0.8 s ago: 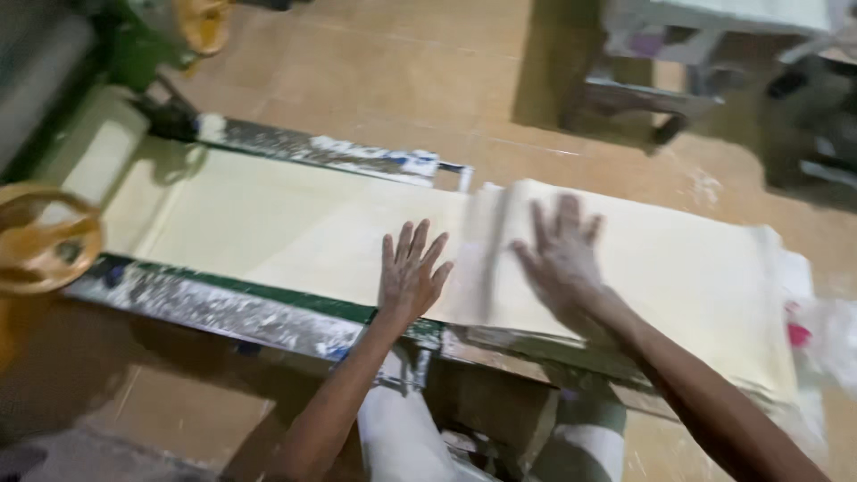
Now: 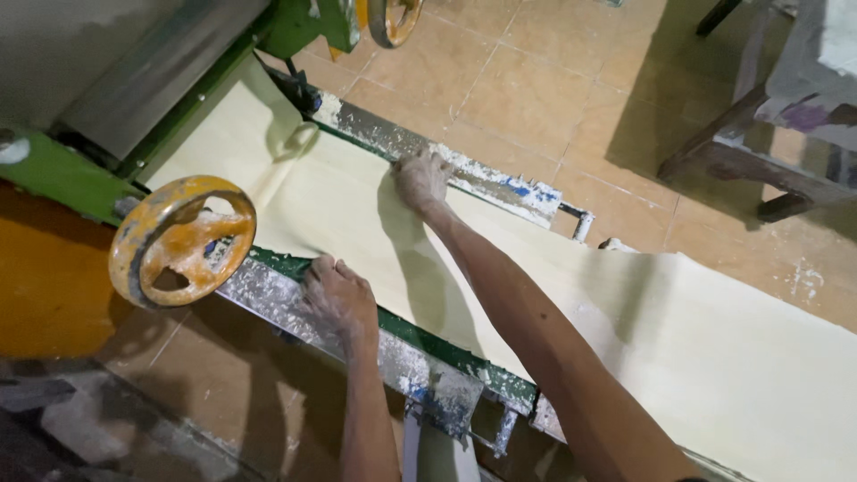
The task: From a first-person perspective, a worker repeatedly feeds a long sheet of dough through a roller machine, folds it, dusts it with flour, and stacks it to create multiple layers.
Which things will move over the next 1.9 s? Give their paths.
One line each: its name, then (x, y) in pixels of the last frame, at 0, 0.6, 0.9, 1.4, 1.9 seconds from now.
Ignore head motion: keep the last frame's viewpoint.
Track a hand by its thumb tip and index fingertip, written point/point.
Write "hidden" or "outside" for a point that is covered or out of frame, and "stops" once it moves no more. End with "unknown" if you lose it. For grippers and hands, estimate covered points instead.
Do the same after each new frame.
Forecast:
long pale dough sheet: (469, 274) (506, 272) (581, 307) (684, 341) (690, 350)
left hand: (342, 272)/(339, 280) (681, 377)/(692, 362) outside outside outside
right hand: (391, 176)/(397, 173) (687, 193)/(680, 180) outside outside outside

